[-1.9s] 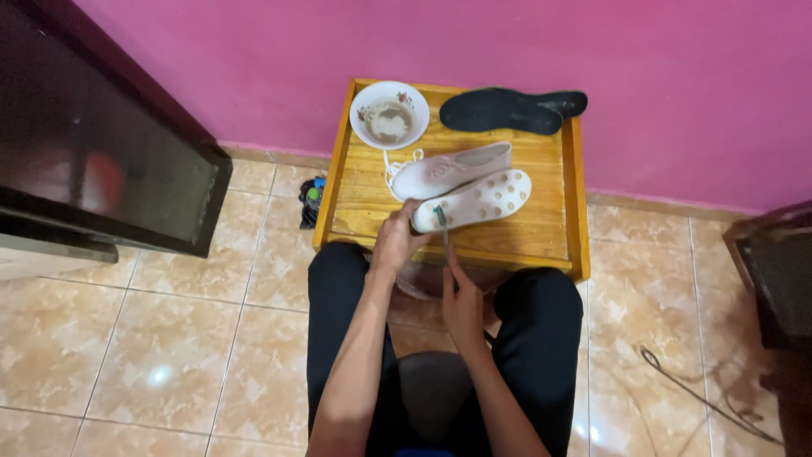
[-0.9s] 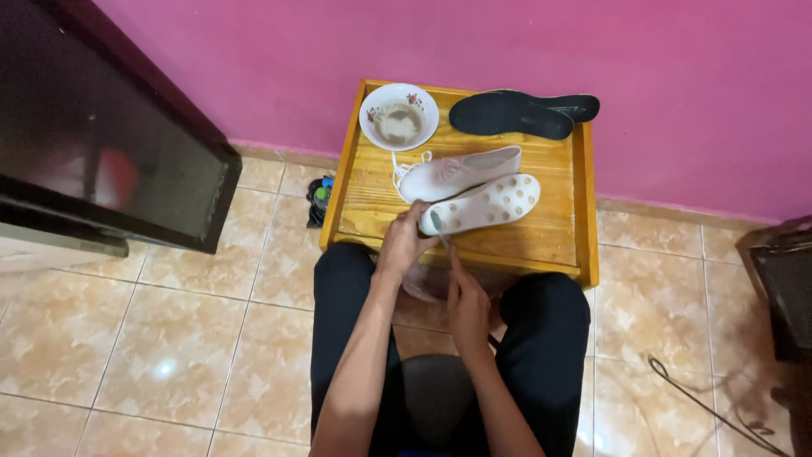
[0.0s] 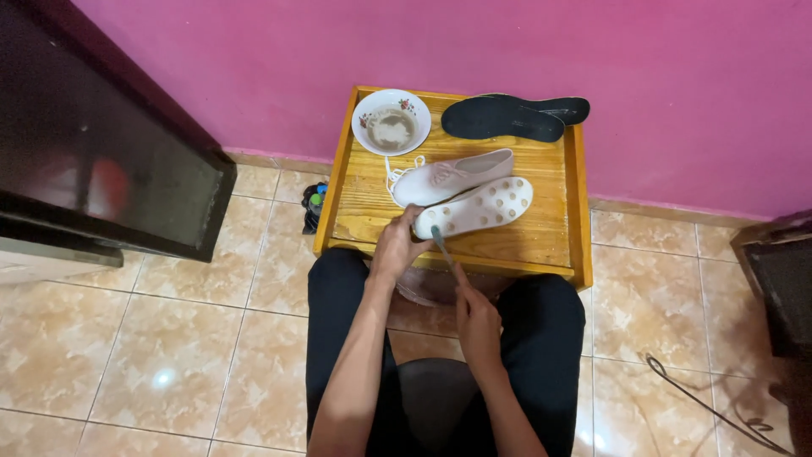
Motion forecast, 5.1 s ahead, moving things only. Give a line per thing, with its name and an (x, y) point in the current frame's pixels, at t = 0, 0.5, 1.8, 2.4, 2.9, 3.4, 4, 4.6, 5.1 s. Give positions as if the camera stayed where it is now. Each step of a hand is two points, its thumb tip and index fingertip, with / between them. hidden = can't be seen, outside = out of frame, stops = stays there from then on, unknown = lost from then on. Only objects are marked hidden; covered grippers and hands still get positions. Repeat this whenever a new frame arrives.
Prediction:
toothbrush with green head: (449, 259) (452, 243) (451, 257) (449, 252) (450, 253) (448, 242) (443, 262) (445, 253) (460, 249)
right hand: (462, 294)/(460, 261) (460, 276)/(461, 244) (453, 291)/(454, 261) (452, 286)/(454, 258) (453, 285)/(454, 255) (452, 274)/(453, 247) (448, 298)/(448, 265) (458, 289)/(454, 257) (481, 272)/(464, 244)

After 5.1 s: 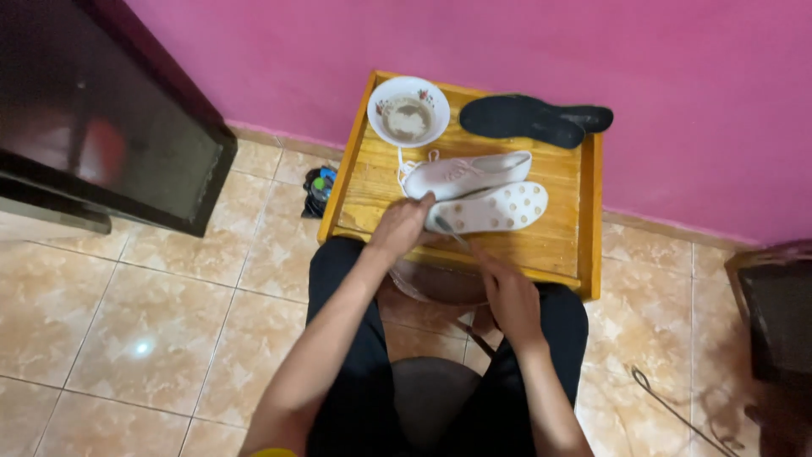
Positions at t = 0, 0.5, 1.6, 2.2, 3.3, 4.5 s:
right hand: (486, 271)/(471, 242) (490, 265)/(471, 242) (494, 269)/(485, 247) (489, 268)/(480, 250) (486, 276)/(479, 252) (468, 275)/(461, 257)

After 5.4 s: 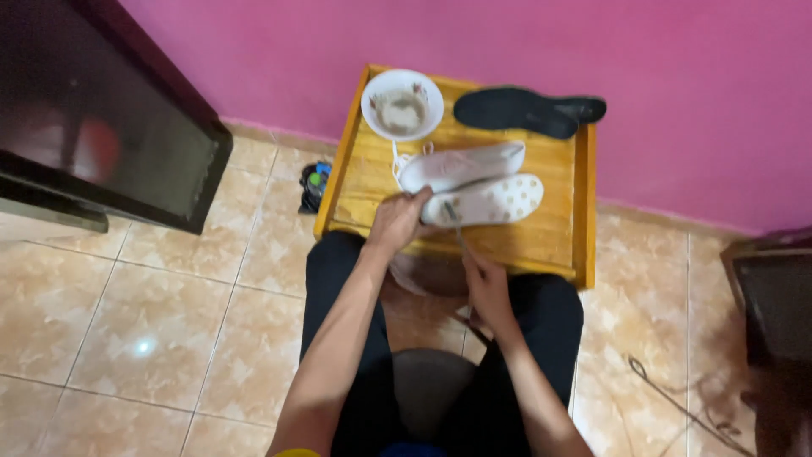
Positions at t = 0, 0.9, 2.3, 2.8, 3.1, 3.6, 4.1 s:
right hand: (467, 261)/(463, 247) (464, 257)/(462, 235) (468, 268)/(466, 247) (462, 255)/(462, 230) stops

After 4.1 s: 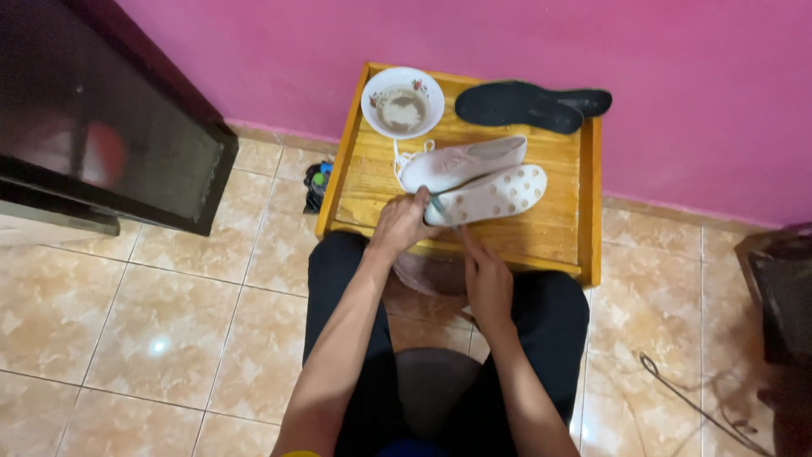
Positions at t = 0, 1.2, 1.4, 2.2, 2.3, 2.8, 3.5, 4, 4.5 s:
right hand: (469, 258)/(463, 226) (466, 246)/(462, 220) (465, 242)/(460, 215) (465, 251)/(462, 221) (468, 260)/(467, 228) (467, 241)/(462, 215) (469, 239)/(465, 222) (471, 251)/(467, 229) (468, 244)/(465, 222)

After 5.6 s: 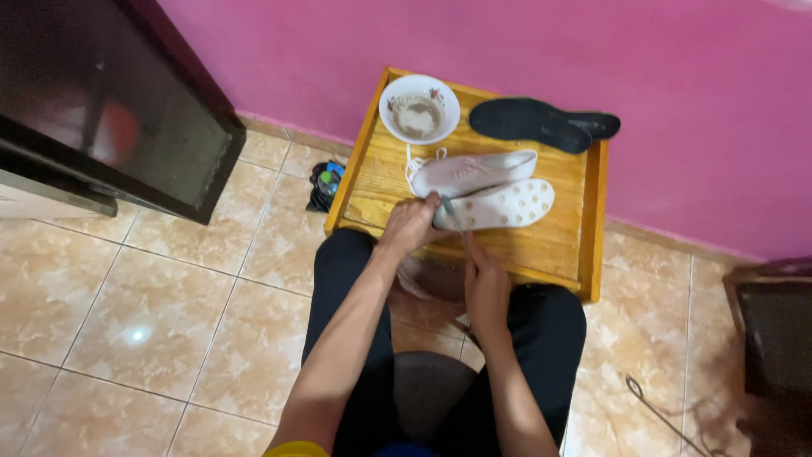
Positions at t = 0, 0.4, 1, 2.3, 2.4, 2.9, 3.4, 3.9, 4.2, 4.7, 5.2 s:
toothbrush with green head: (461, 228) (465, 224) (468, 241) (472, 234) (473, 243) (472, 232) (473, 237) (471, 231) (472, 237) (463, 225) (463, 237)
right hand: (470, 258)/(474, 229) (473, 252)/(473, 224) (476, 267)/(475, 241) (477, 256)/(473, 236) (479, 266)/(477, 247) (477, 253)/(476, 234) (479, 266)/(482, 241) (475, 257)/(475, 235) (477, 264)/(478, 240) (470, 248)/(471, 227) (473, 267)/(473, 241)

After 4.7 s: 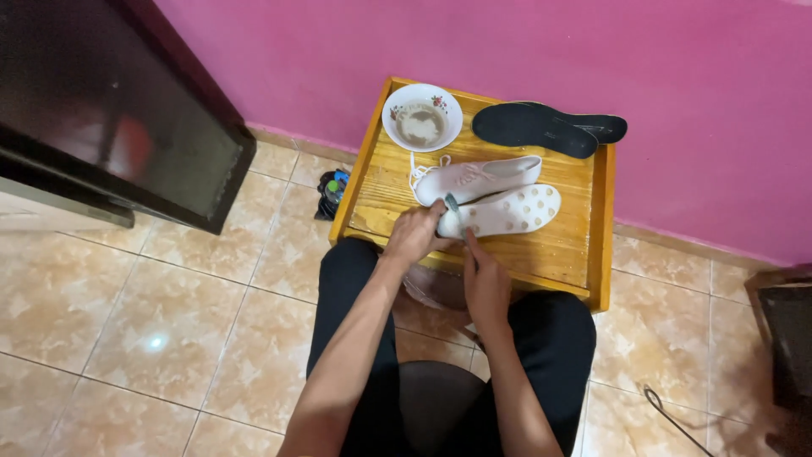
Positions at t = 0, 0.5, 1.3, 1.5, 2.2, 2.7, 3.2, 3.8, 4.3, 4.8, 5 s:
toothbrush with green head: (464, 228) (465, 241) (476, 241) (470, 234) (477, 238) (474, 242) (470, 230) (471, 237) (472, 235) (472, 245) (470, 235)
right hand: (472, 252)/(473, 231) (475, 271)/(475, 245) (480, 265)/(481, 240) (476, 258)/(475, 238) (482, 257)/(480, 241) (482, 265)/(480, 244) (475, 253)/(476, 231) (476, 263)/(477, 241) (474, 260)/(474, 237) (478, 272)/(479, 249) (473, 257)/(473, 238)

